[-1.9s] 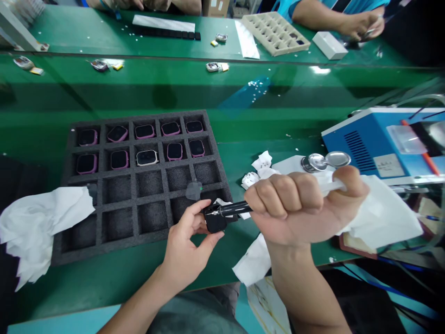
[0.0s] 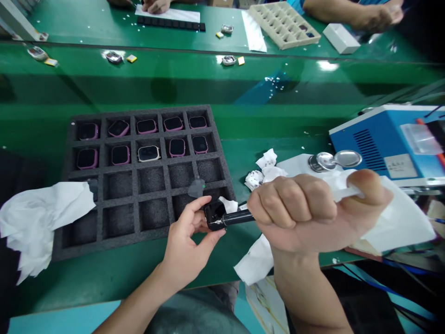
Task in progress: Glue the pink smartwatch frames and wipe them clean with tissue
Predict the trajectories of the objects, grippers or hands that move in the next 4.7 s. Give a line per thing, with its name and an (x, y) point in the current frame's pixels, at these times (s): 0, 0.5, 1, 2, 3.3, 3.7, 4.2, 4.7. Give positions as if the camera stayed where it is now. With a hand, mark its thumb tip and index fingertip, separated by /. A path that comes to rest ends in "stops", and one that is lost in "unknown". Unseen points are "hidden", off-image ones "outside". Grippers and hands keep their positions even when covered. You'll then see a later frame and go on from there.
black glue syringe with white plunger: (285, 205) (286, 206) (288, 207) (289, 205) (291, 204) (293, 205) (295, 204) (303, 197)
right hand: (413, 175)/(326, 214) (407, 180)/(328, 214) (403, 177)/(327, 215) (421, 182)/(328, 213) (421, 171)/(333, 210) (432, 180)/(335, 210) (415, 178)/(337, 210) (421, 163)/(343, 206)

